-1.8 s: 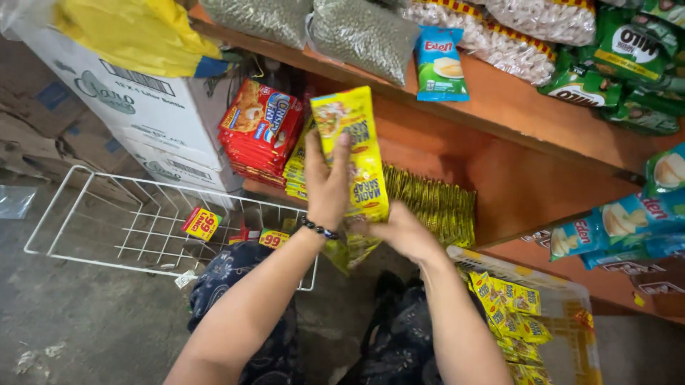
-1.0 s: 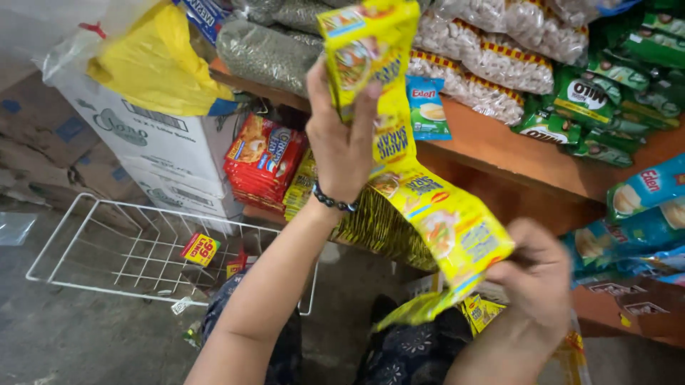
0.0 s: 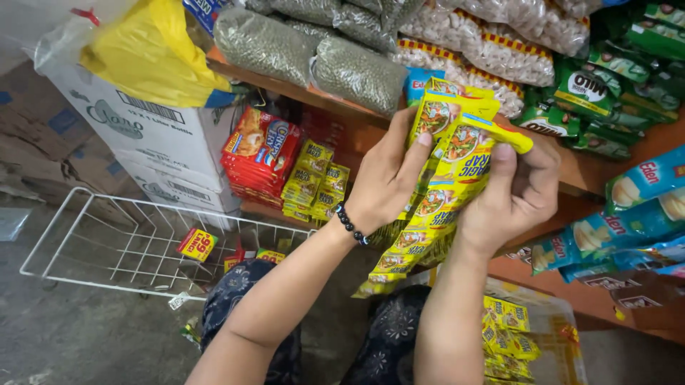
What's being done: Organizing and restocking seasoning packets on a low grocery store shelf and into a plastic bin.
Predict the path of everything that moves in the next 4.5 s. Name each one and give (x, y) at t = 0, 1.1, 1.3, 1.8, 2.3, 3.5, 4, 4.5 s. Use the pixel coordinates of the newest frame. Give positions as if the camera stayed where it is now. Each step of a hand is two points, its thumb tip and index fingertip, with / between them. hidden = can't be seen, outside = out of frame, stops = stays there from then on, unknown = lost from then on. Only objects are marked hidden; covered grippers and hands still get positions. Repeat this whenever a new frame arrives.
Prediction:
yellow Magic Sarap sachet strip: (447, 171) (463, 141) (457, 144) (414, 152) (360, 135) (441, 148) (453, 158) (452, 148)
left hand: (425, 137)/(422, 107) (446, 167)/(423, 111) (444, 148)/(432, 105) (403, 115)/(394, 80) (314, 92)/(292, 63) (423, 145)/(400, 97) (427, 156)/(409, 110) (456, 182)/(410, 118)
right hand: (504, 141)/(506, 144) (499, 155)/(520, 119) (491, 145)/(507, 117) (422, 193)/(445, 128) (430, 248)/(414, 221) (509, 174)/(509, 162) (500, 152)/(516, 128) (497, 147)/(515, 126)

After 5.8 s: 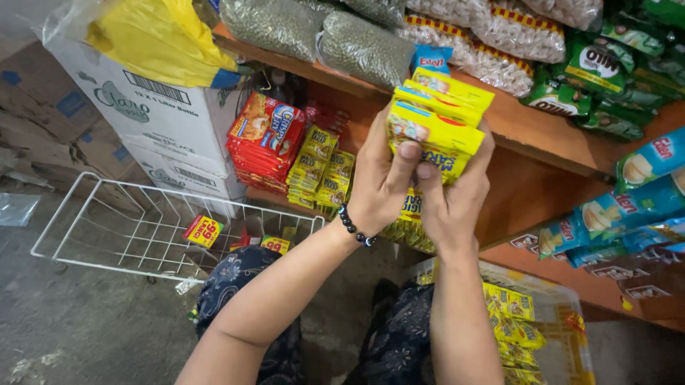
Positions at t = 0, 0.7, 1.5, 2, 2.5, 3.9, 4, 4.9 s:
yellow Magic Sarap sachet strip: (433, 134) (398, 178) (386, 172) (378, 181) (369, 188) (359, 178) (359, 178) (363, 184)
left hand: (414, 143)/(411, 102) (388, 141)/(396, 152) (381, 160)/(379, 159) (370, 151)/(369, 172) (365, 153)/(362, 163) (359, 199)/(358, 201) (359, 201)/(356, 204) (425, 234)/(412, 228)
right hand: (427, 160)/(478, 119) (397, 173)/(416, 145) (394, 158)/(383, 161) (388, 164)/(375, 170) (379, 169)/(388, 177) (365, 178)/(363, 160) (366, 178)/(362, 160) (489, 308)/(488, 299)

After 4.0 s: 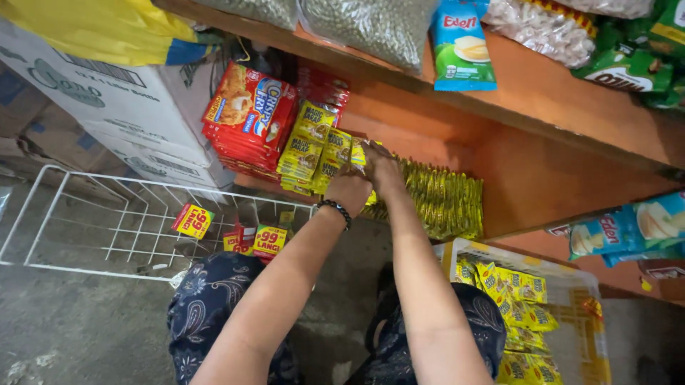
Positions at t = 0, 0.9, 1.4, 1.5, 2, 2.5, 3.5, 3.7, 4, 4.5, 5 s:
yellow Magic Sarap sachet strip: hidden (491, 287) (491, 287) (491, 287) (477, 286) (491, 289) (494, 319) (521, 323) (541, 329) (484, 253) (383, 225)
left hand: (361, 188)/(359, 191) (439, 236)/(424, 228) (501, 340)/(496, 335) (494, 343)/(488, 337) (470, 331)/(464, 326) (486, 302)/(473, 300) (478, 325)/(491, 307) (504, 321)/(519, 310) (540, 332)/(570, 306) (494, 293)/(503, 257) (379, 231)/(382, 204)
right hand: (369, 162)/(364, 140) (508, 311)/(508, 300) (528, 350)/(525, 359) (523, 342)/(522, 345) (485, 300)/(494, 285) (504, 312)/(512, 311) (499, 319)/(493, 321) (550, 315)/(529, 323) (599, 326)/(569, 329) (597, 246)/(541, 260) (408, 215)/(411, 197)

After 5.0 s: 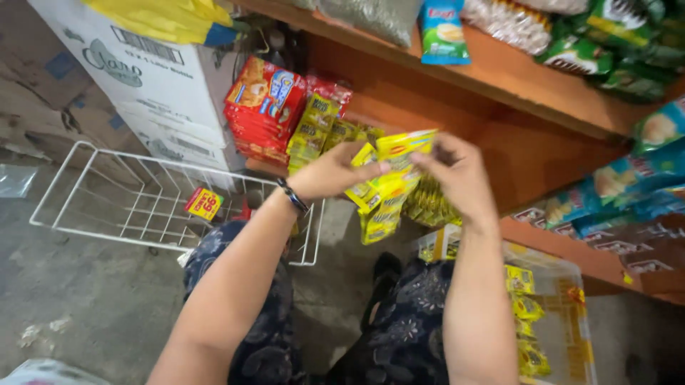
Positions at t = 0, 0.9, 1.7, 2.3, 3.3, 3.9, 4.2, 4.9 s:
yellow Magic Sarap sachet strip: (387, 180) (422, 163) (383, 133) (324, 130) (401, 145) (405, 148) (410, 141) (420, 146)
left hand: (386, 169)/(388, 155) (382, 125)/(375, 83) (382, 118)/(385, 97) (298, 79)/(299, 67) (382, 119)/(381, 97) (389, 123)/(388, 106) (391, 128)/(391, 111) (389, 135)/(396, 125)
right hand: (409, 162)/(411, 148) (453, 140)/(457, 118) (402, 134)/(407, 126) (356, 214)/(347, 198) (431, 182)/(452, 141) (442, 154)/(462, 137) (441, 146)/(464, 123) (444, 129)/(475, 121)

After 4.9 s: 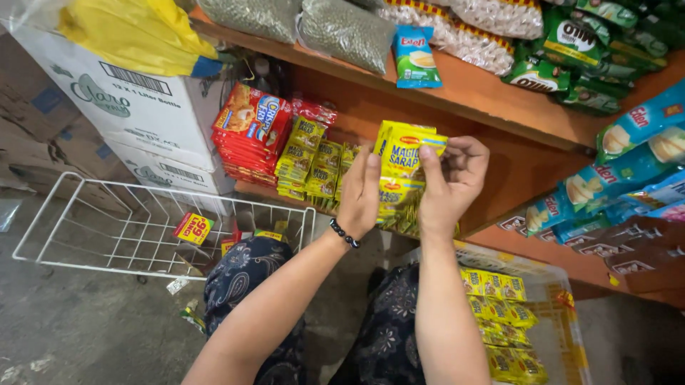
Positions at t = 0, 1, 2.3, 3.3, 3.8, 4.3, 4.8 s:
yellow Magic Sarap sachet strip: (405, 166) (394, 150) (352, 165) (393, 184) (368, 158) (343, 136) (349, 134)
left hand: (374, 157)/(381, 146) (387, 136)/(382, 109) (323, 116)/(310, 95) (390, 183)/(381, 176) (367, 149)/(356, 142) (339, 130)/(349, 134) (344, 139)/(343, 127)
right hand: (425, 149)/(454, 141) (422, 148)/(440, 121) (406, 237)/(393, 210) (405, 175)/(400, 165) (379, 149)/(376, 143) (360, 127)/(362, 121) (351, 125)/(353, 117)

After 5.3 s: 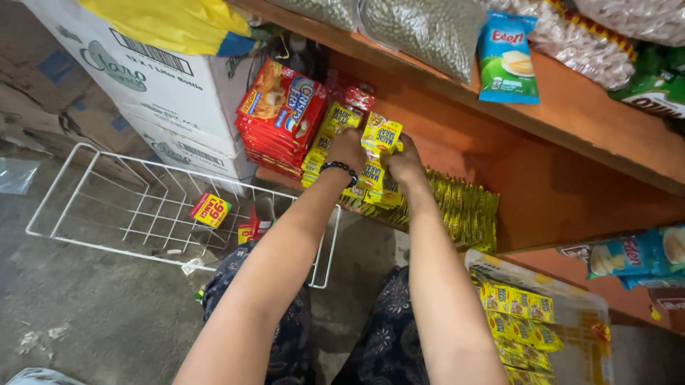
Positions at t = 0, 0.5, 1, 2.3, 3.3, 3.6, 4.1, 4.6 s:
yellow Magic Sarap sachet strip: (378, 148) (375, 153) (368, 157) (364, 161) (365, 155) stops
left hand: (357, 148)/(359, 141) (358, 157)/(364, 128) (361, 177)/(363, 138) (352, 187)/(360, 151) (352, 169)/(355, 159) (352, 172)/(361, 156) (424, 222)/(430, 205) (485, 328)/(477, 316)
right hand: (382, 158)/(387, 138) (382, 160)/(406, 123) (379, 157)/(383, 132) (368, 164)/(373, 137) (387, 187)/(395, 157) (386, 186)/(397, 155) (443, 233)/(449, 217) (483, 339)/(478, 343)

